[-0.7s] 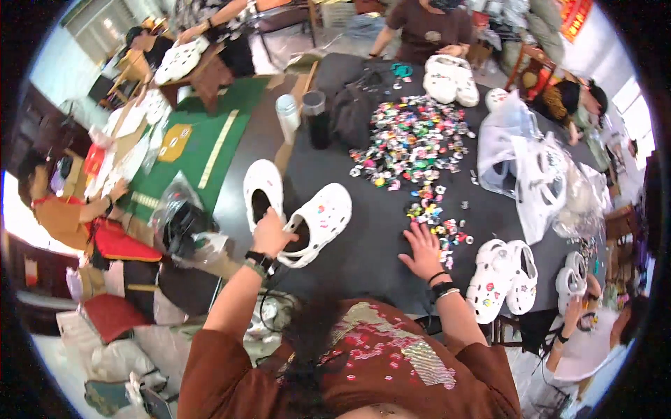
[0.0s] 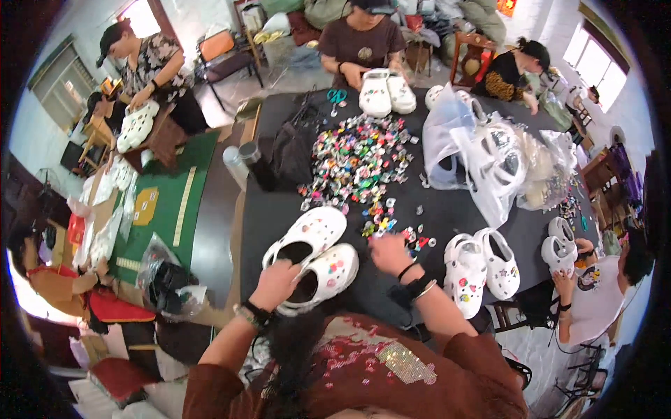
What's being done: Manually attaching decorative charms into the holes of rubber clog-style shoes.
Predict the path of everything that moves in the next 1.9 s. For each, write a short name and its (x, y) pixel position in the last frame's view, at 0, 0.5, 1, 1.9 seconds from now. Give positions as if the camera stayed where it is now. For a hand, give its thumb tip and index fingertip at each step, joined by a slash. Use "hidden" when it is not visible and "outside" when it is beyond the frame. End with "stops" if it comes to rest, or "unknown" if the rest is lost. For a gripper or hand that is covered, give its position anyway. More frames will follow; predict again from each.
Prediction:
white clog with charms: (306, 236) (307, 238) (326, 169) (380, 105)
white clog with charms: (320, 279) (316, 282) (329, 223) (383, 135)
left hand: (298, 280)/(295, 273) (284, 280)/(280, 275) (271, 273)/(247, 251) (292, 287)/(262, 257)
right hand: (375, 252)/(374, 246) (305, 272)/(300, 259) (339, 189)/(338, 185) (391, 169)/(391, 168)

